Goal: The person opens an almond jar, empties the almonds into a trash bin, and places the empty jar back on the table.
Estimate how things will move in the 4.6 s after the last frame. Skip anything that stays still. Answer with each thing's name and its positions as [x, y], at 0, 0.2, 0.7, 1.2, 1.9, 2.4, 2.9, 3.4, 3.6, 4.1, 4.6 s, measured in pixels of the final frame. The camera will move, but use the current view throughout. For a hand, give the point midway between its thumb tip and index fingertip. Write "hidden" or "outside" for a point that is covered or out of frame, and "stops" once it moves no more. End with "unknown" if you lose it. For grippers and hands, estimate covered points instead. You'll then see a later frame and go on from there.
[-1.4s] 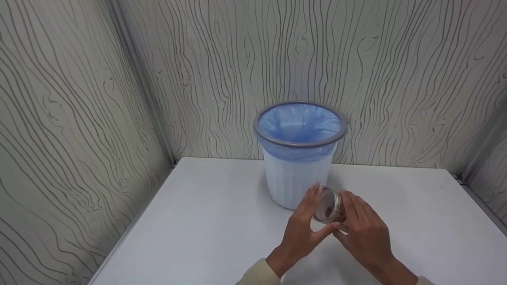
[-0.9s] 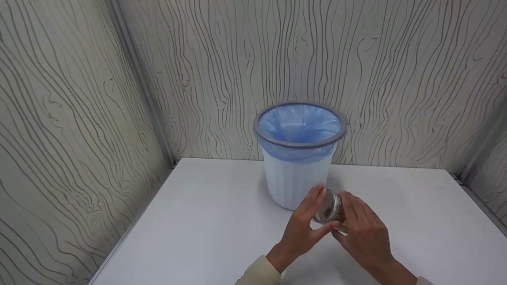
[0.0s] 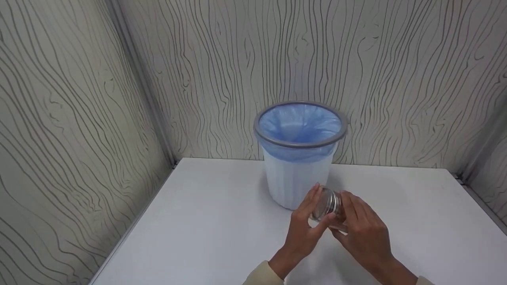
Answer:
clear round jar lid: [322, 204] [321, 204] [317, 201] [309, 198] [301, 197] [298, 199] [295, 201] [293, 203] [292, 204] [289, 208] [288, 211]
left hand: [333, 206] [331, 204] [325, 200] [316, 198] [309, 197] [306, 197] [302, 198] [298, 200] [297, 200] [294, 204] [292, 207]

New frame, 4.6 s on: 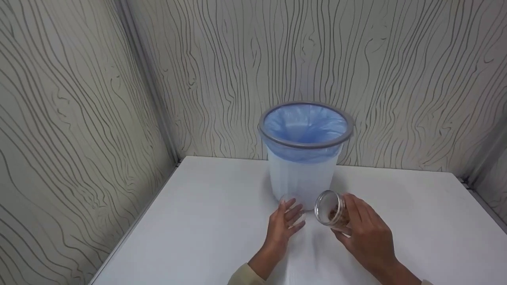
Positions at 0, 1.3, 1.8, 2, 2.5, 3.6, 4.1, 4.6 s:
clear round jar lid: [292, 211] [293, 222] [294, 226] [295, 227] [296, 231] [293, 235] stops
left hand: [295, 207] [294, 216] [295, 219] [295, 220] [296, 223] [290, 224] [286, 225] [282, 223]

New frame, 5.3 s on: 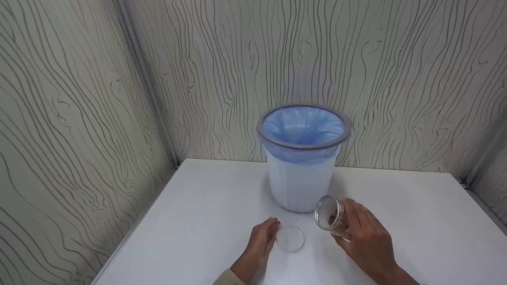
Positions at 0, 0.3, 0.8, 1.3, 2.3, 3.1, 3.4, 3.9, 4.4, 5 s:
left hand: [281, 224] [281, 223] [274, 209] [270, 191] [260, 165] [259, 148] [260, 140] [263, 130] [269, 124] [275, 127]

